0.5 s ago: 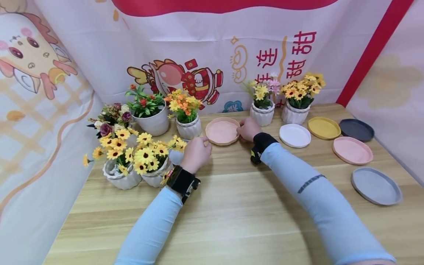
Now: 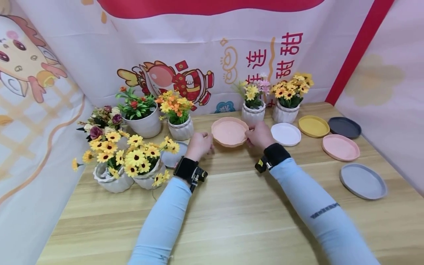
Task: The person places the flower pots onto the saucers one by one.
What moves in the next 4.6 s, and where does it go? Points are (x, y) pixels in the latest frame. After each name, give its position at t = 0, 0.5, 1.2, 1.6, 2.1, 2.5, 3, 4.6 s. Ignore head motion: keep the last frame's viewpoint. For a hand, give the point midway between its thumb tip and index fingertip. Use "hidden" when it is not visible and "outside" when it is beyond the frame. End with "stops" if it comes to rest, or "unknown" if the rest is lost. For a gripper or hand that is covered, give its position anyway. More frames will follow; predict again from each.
left hand: (207, 132) (208, 137) (209, 140) (210, 142) (210, 144) (204, 123) (132, 112) (136, 119)

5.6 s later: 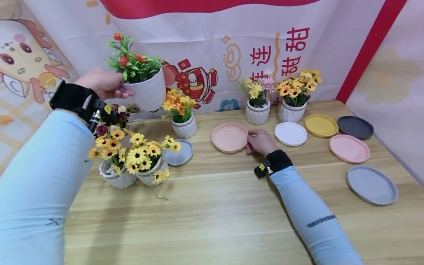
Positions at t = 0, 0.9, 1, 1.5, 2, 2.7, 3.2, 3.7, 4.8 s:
left hand: (125, 84) (161, 78) (167, 79) (196, 94) (209, 108) (210, 115) (211, 120) stops

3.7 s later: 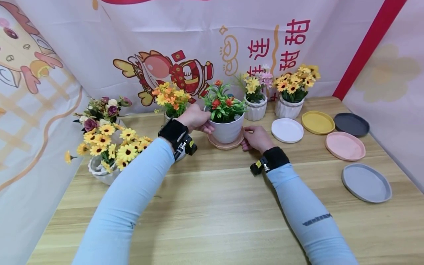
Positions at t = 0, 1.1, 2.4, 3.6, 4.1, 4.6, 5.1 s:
white saucer: (288, 130) (288, 130) (288, 130) (288, 130) (287, 130) (282, 127) (272, 129)
left hand: (208, 117) (207, 117) (195, 124) (239, 151) (252, 145) (258, 140) (257, 138)
right hand: (239, 130) (239, 131) (240, 131) (297, 123) (298, 134) (292, 132) (282, 132)

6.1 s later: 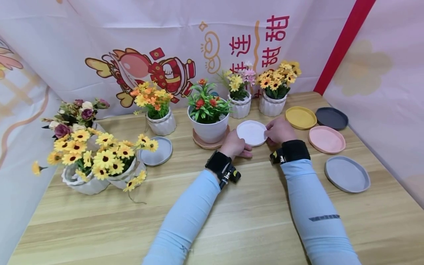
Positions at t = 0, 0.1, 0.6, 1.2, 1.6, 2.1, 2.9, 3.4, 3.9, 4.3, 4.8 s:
white saucer: (252, 132) (252, 132) (246, 138) stops
ribbed white pot with yellow and pink flowers: (239, 102) (239, 102) (239, 102) (239, 102) (238, 102) (242, 93) (255, 119) (253, 123) stops
right hand: (262, 134) (262, 133) (258, 109) (245, 99) (245, 99) (250, 92) (265, 112) (263, 117) (260, 117) stops

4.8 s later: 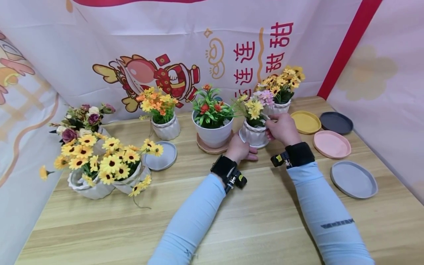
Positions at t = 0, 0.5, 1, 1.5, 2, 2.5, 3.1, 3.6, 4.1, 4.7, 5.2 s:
yellow saucer: (305, 122) (305, 122) (305, 122) (305, 122) (305, 122) (305, 122) (305, 112) (301, 121) (294, 133) (291, 137) (293, 138)
right hand: (264, 119) (263, 119) (263, 120) (267, 116) (301, 103) (305, 114) (311, 107) (311, 125) (304, 136) (299, 138) (300, 138)

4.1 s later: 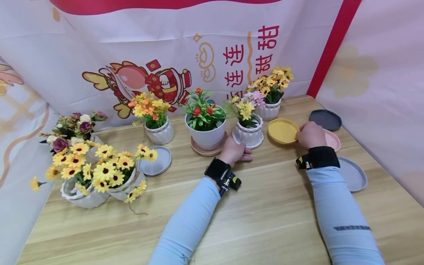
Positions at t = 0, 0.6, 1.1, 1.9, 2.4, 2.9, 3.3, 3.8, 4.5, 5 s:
ribbed white pot with golden daisies: (270, 102) (270, 102) (270, 102) (270, 102) (269, 102) (269, 103) (273, 96) (288, 104) (291, 120) (288, 122)
left hand: (241, 142) (241, 143) (242, 144) (270, 150) (272, 144) stops
right hand: (295, 134) (291, 137) (291, 136) (285, 103) (273, 104) (273, 102) (279, 97) (293, 106) (295, 121) (293, 121)

